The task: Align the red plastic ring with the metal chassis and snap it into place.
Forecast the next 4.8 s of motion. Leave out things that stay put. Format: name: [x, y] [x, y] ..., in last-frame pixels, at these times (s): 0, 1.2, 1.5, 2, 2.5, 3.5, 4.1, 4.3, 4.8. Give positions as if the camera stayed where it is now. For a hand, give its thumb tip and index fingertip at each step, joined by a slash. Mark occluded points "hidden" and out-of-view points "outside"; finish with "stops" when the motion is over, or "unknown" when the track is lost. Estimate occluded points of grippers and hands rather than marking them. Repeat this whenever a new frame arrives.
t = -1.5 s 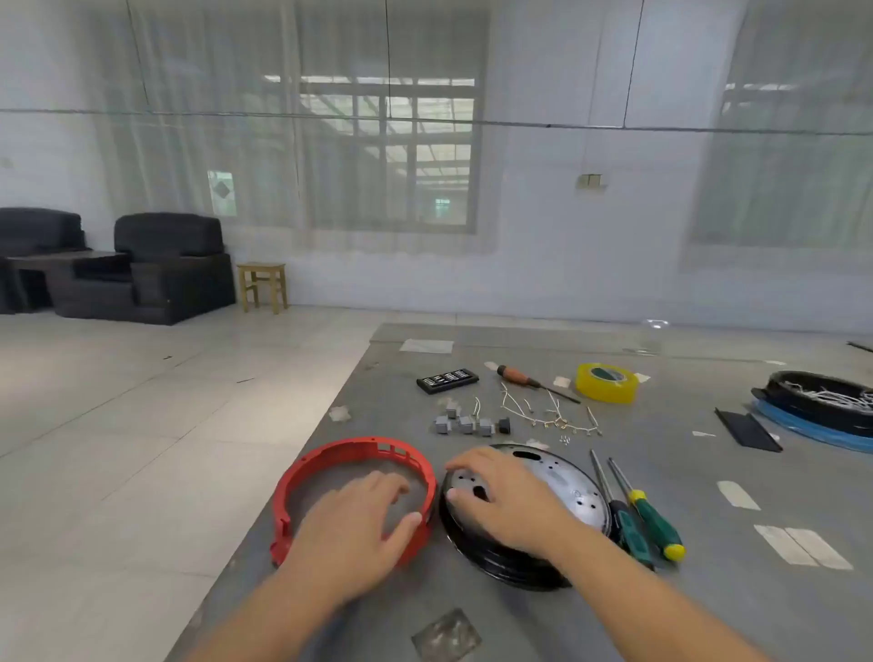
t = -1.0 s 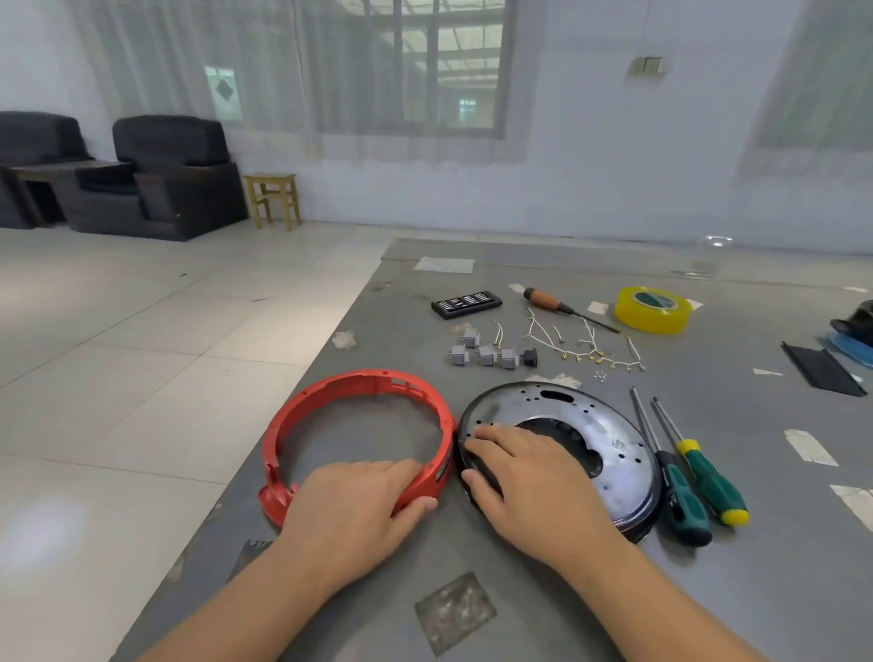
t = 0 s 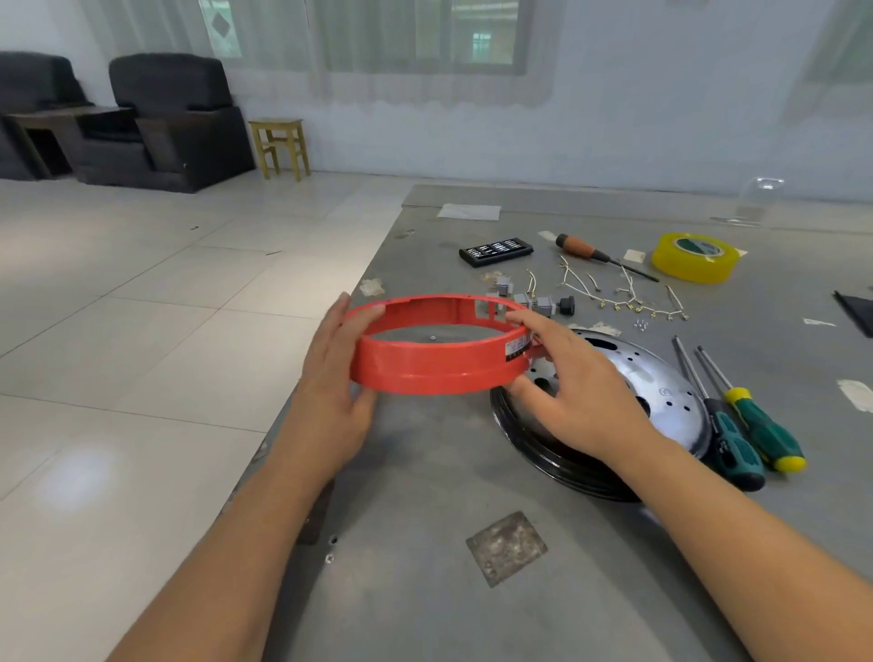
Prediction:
red plastic ring: [436, 345] [404, 362] [397, 385] [405, 380] [398, 382] [458, 392] stops
round metal chassis: [600, 410] [600, 410] [604, 407] [609, 407] [602, 395] [520, 358] [524, 346] [523, 346] [491, 325]
left hand: [377, 379]/[379, 312] [328, 395]/[340, 350] [309, 389]/[299, 357] [326, 389]/[312, 349] [308, 383]/[303, 350] [451, 352]/[460, 342] [453, 350]/[457, 336] [454, 351]/[453, 336] [420, 334]/[423, 331]
right hand: [509, 375]/[511, 312] [477, 357]/[499, 367] [497, 399]/[509, 391] [521, 449]/[546, 389] [523, 432]/[553, 396] [497, 452]/[505, 367] [512, 341]/[511, 337] [512, 337]/[519, 335] [548, 379]/[494, 334]

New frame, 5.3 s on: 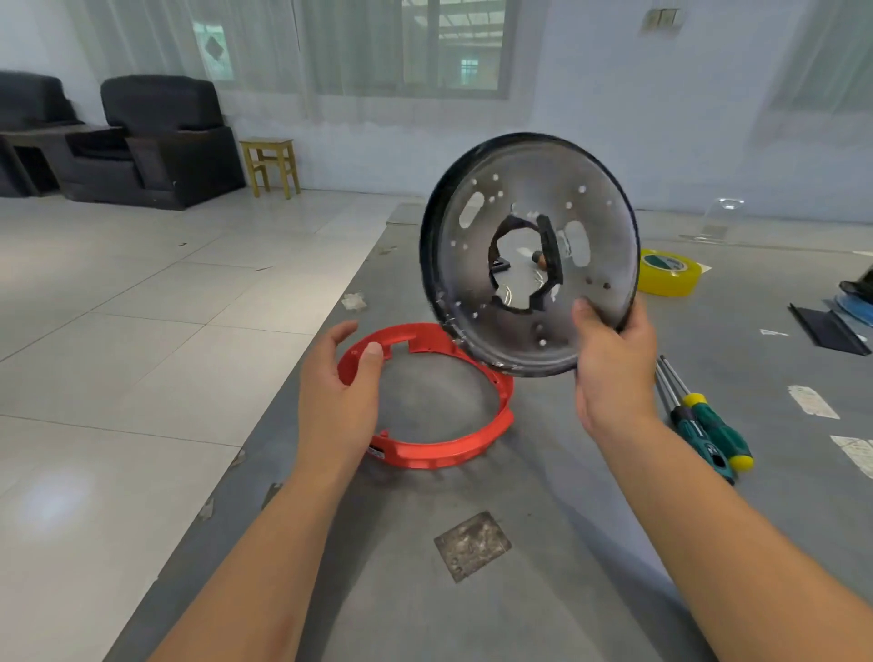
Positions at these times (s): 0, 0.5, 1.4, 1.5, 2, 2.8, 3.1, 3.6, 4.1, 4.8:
red plastic ring: [426, 394] [426, 394] [426, 394] [426, 394] [426, 394] [426, 394] [426, 394] [426, 394] [466, 407] [458, 415]
round metal chassis: [529, 255] [440, 304] [452, 370] [457, 375] [459, 396] [457, 395] [459, 393] [465, 392] [455, 382] [445, 385]
left hand: [370, 342]/[359, 321] [368, 351]/[359, 320] [369, 381]/[362, 361] [372, 378]/[367, 363] [374, 373]/[390, 341] [347, 329]/[384, 338] [361, 335]/[387, 340] [414, 353]/[423, 338] [496, 461]/[504, 445] [423, 468]/[447, 463]
right hand: [574, 305]/[582, 279] [512, 309]/[518, 302] [570, 352]/[539, 378] [574, 345]/[545, 372] [555, 382]/[546, 390] [558, 389]/[547, 401] [559, 390]/[545, 399] [566, 389]/[550, 350] [580, 360]/[538, 396] [552, 398]/[540, 359]

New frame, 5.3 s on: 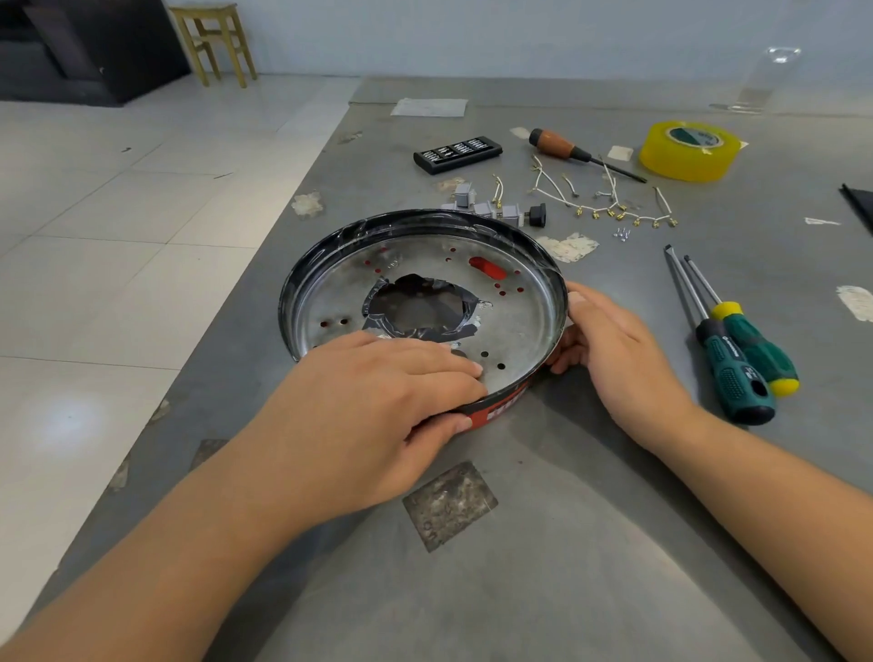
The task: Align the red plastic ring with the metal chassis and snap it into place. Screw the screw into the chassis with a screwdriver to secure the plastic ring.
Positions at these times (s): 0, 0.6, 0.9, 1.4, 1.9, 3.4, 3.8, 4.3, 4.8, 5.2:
left hand: [460, 418]/[474, 400] [469, 438]/[476, 402] [437, 447]/[461, 399] [445, 422]/[460, 408] [441, 417]/[459, 407] [459, 425]/[466, 394] [462, 423]/[458, 377] [462, 416]/[459, 385] stops
right hand: [576, 293]/[529, 284] [549, 308]/[532, 309] [545, 316]/[536, 295] [543, 312]/[532, 279] [542, 301]/[531, 272] [544, 293]/[530, 272] [569, 255]/[558, 276] [617, 234]/[621, 215] [624, 226]/[620, 231] [598, 192]/[590, 200]

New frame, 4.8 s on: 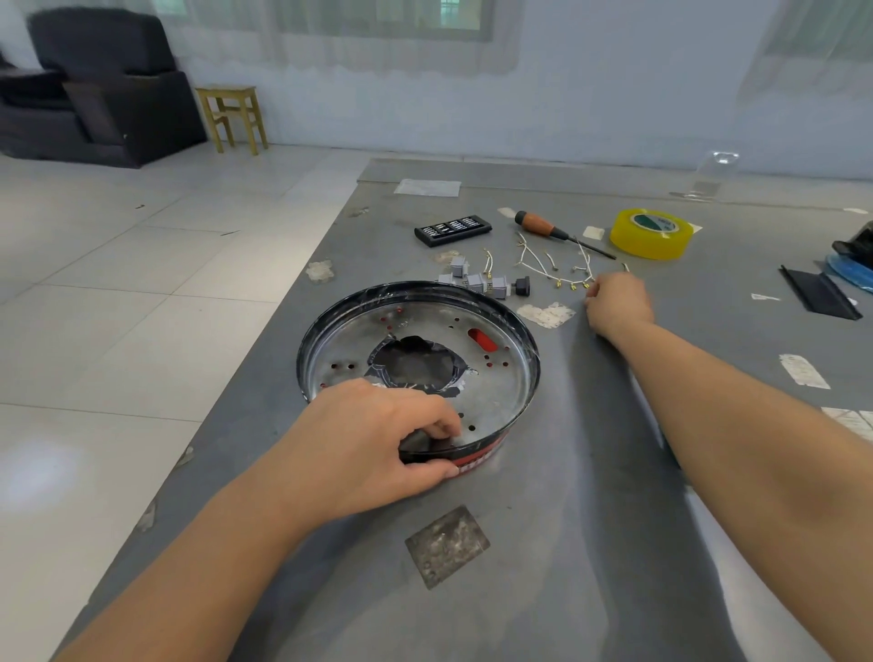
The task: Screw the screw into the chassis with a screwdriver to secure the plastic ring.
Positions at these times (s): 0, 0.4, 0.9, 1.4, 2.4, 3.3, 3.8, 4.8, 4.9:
small silver screw: hidden hidden hidden [438, 355] [434, 373] [452, 433] [449, 444] hidden hidden
left hand: [459, 461]/[458, 430] [462, 462]/[458, 429] [459, 440]/[456, 437] [445, 408]/[445, 411] [421, 378]/[430, 374] [446, 464]/[421, 449] [445, 463]/[423, 448] [448, 466]/[431, 435] [448, 465]/[433, 434]
right hand: [598, 297]/[595, 301] [573, 271]/[567, 276] [438, 361]/[430, 361] [443, 360]/[443, 349] [447, 371]/[441, 366] [449, 427]/[450, 426] [445, 440]/[444, 435] [444, 446]/[446, 428] [445, 445]/[446, 426]

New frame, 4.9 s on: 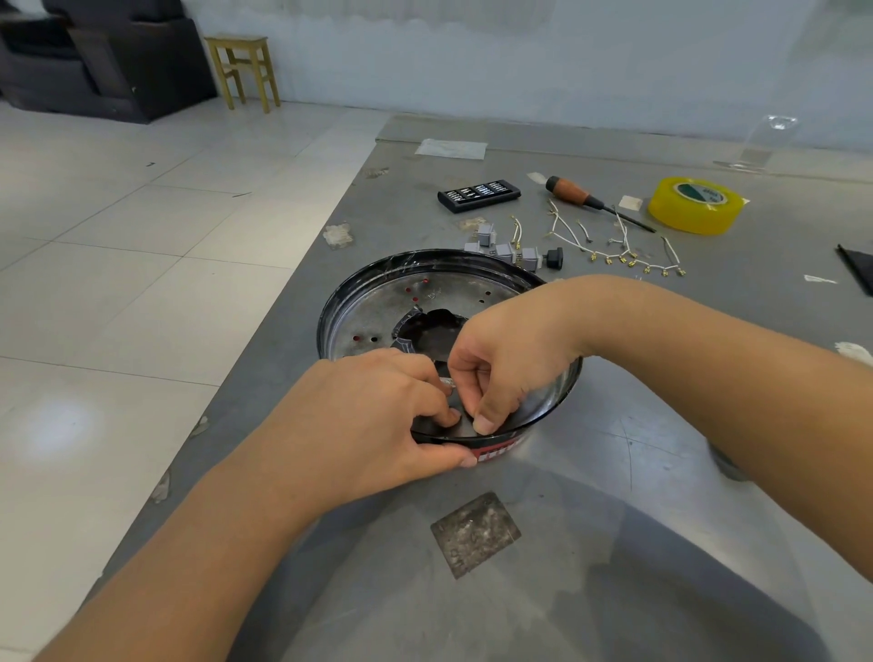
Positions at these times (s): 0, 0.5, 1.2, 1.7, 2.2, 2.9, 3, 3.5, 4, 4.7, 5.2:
green and yellow screwdriver: hidden hidden hidden [783, 395] [790, 383] [624, 392] [601, 385] [531, 269] [563, 259] [546, 284] [552, 281]
left hand: [483, 452]/[461, 415] [481, 454]/[459, 416] [507, 409]/[439, 422] [485, 389]/[441, 412] [486, 391]/[444, 410] [436, 339]/[447, 304] [431, 337]/[435, 321] [418, 331]/[423, 336] [484, 433]/[457, 394] [483, 449]/[472, 430] [483, 448]/[472, 430]
right hand: [475, 427]/[477, 408] [478, 427]/[478, 409] [635, 311]/[632, 313] [724, 362]/[721, 357] [736, 362]/[718, 350] [527, 352]/[532, 352] [510, 352]/[504, 343] [481, 249]/[534, 187] [508, 246]/[574, 158] [490, 268]/[527, 167] [492, 265]/[532, 158]

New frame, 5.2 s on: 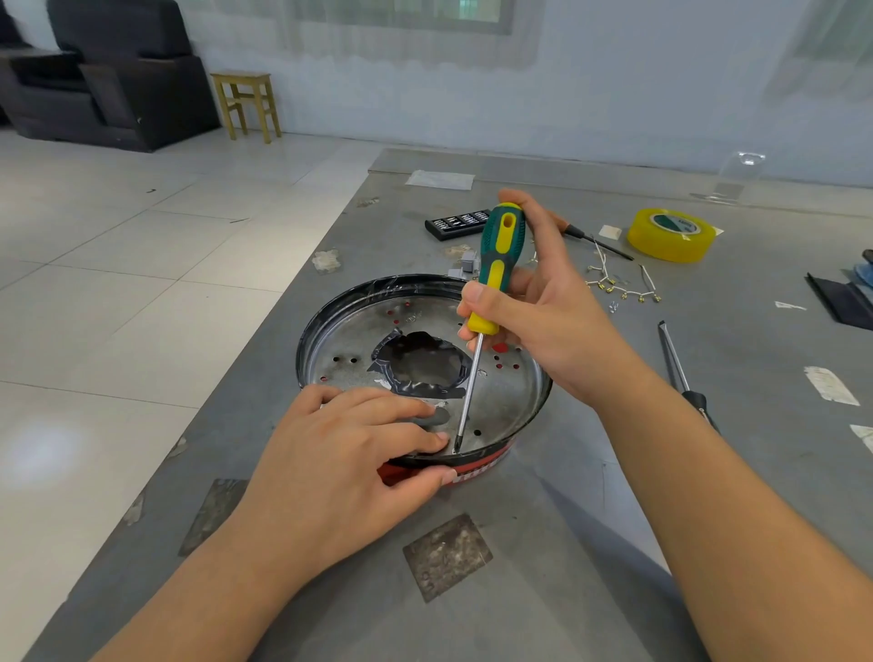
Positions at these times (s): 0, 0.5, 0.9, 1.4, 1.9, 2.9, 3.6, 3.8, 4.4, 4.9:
green and yellow screwdriver: [487, 307] [475, 309] [484, 315] [491, 320] [483, 328] [483, 333] [479, 326] [478, 331] [469, 332] [480, 333]
right hand: [462, 292]/[499, 193] [449, 303]/[474, 169] [447, 326]/[480, 186] [472, 248]/[488, 195] [441, 218]/[443, 213] [472, 222]/[407, 220] [480, 202]/[432, 216] [438, 232]/[439, 240] [442, 201]/[444, 246] [460, 202]/[460, 246]

